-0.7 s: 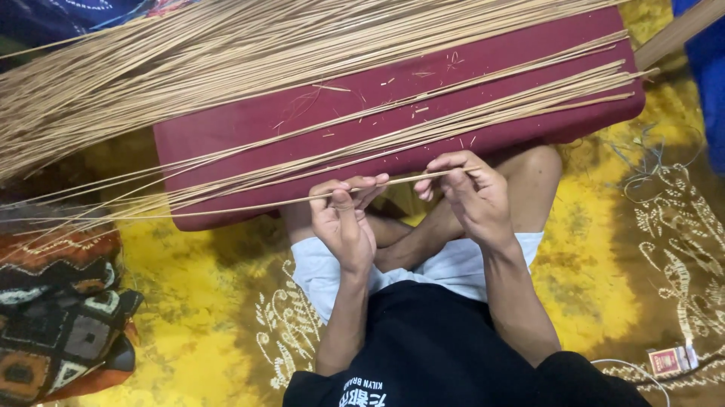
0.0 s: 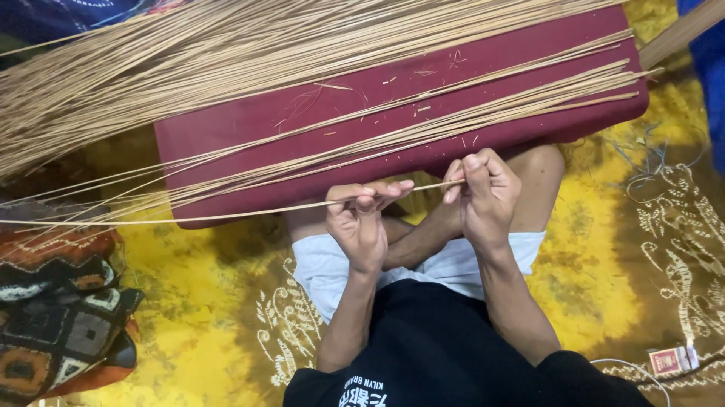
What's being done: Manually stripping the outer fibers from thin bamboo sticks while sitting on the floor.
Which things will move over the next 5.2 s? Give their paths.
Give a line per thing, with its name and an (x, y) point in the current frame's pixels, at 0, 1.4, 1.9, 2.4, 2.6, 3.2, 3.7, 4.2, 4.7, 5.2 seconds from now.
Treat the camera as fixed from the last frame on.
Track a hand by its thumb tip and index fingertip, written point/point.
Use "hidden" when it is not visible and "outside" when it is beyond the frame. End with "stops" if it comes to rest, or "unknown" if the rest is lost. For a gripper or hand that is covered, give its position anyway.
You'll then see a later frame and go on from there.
thin bamboo stick: (232, 215) (310, 157) (315, 126) (322, 121) (325, 118) hidden hidden hidden hidden hidden
thin bamboo stick: hidden hidden hidden hidden hidden (407, 49) (425, 46) (425, 138) (461, 157) (498, 155)
left hand: (362, 195)/(369, 193) (271, 160)/(264, 149) (208, 153)/(216, 163) (226, 144)/(218, 140) (267, 144)/(259, 128) (254, 93)/(254, 91) (227, 76)/(249, 67) (241, 175)/(266, 166) (307, 181)/(331, 175) (329, 180)/(347, 176)
right hand: (475, 158)/(456, 180) (534, 107)/(534, 111) (623, 23)/(639, 13) (601, 22)/(620, 12) (514, 75)/(515, 53) (421, 15)/(429, 16) (492, 34)/(502, 18) (591, 112)/(577, 107) (520, 127)/(500, 137) (448, 148)/(444, 161)

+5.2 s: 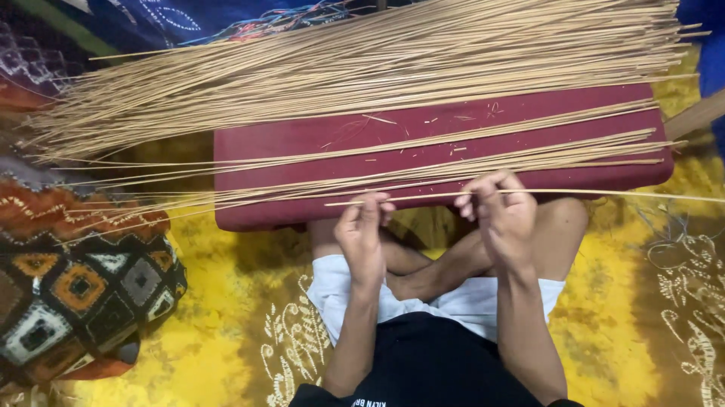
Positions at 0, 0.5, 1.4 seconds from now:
left hand: (369, 196)/(386, 195) (382, 200)/(395, 198) (354, 208)/(389, 199)
right hand: (484, 180)/(478, 192) (485, 183)/(470, 193) (498, 184)/(483, 192)

